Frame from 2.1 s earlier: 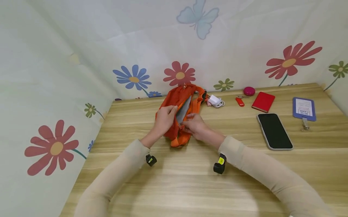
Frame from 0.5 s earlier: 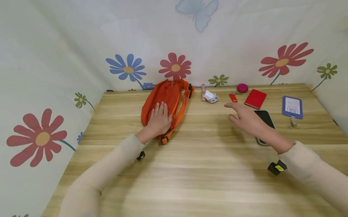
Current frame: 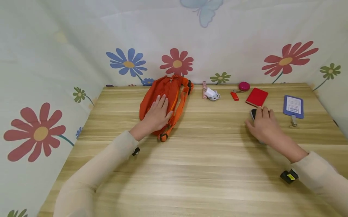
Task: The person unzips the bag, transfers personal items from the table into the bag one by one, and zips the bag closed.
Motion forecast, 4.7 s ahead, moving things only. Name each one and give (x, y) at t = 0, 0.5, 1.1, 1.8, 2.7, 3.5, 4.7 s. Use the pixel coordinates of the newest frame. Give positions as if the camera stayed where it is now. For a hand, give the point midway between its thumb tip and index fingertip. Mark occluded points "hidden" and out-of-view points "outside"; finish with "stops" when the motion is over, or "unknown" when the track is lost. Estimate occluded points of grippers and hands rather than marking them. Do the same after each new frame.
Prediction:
smartphone in light blue case: (262, 125) (262, 125) (262, 123) (265, 122) (269, 117) (241, 117) (193, 112)
right hand: (247, 114) (250, 119) (252, 120) (257, 118) (266, 115) (235, 109) (194, 103)

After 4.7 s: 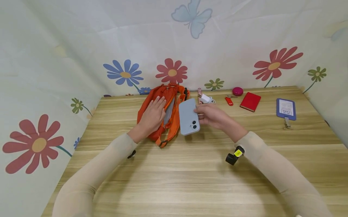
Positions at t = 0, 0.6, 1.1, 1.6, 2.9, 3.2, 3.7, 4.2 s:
smartphone in light blue case: (189, 117) (178, 112) (175, 109) (176, 110) (171, 110) (169, 115) stops
right hand: (190, 109) (181, 106) (178, 103) (178, 107) (170, 106) (169, 105) (173, 105) (174, 105)

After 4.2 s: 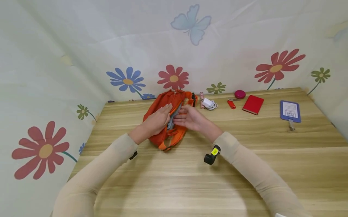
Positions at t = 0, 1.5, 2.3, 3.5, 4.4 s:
left hand: (168, 111) (169, 116) (170, 118) unknown
right hand: (176, 109) (238, 110) (248, 109) (240, 111) (243, 106)

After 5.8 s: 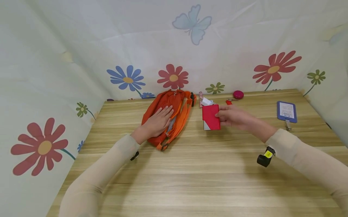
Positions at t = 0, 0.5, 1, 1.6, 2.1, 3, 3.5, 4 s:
red card holder: (211, 118) (199, 119) (190, 116) (178, 113) (175, 112) (172, 113) hidden hidden
left hand: (170, 115) (167, 110) (167, 106) (165, 106) unknown
right hand: (209, 112) (199, 114) (190, 111) (177, 111) (177, 110) (180, 108) (173, 108) (176, 104)

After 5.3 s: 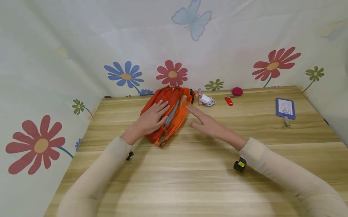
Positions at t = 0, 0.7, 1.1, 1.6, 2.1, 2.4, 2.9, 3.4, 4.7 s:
left hand: (166, 112) (163, 125) stops
right hand: (183, 114) (164, 129) (164, 133) (164, 130) (167, 131) (172, 131) (175, 134) (175, 126) (178, 110)

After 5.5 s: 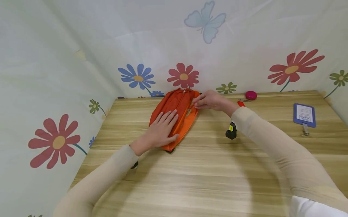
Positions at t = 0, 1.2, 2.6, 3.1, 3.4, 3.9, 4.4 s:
left hand: (176, 125) (181, 124) (183, 125) (175, 106) (174, 101) (175, 103) (175, 103)
right hand: (191, 103) (193, 86) (196, 87) (188, 90) (182, 91) (180, 94) (183, 102)

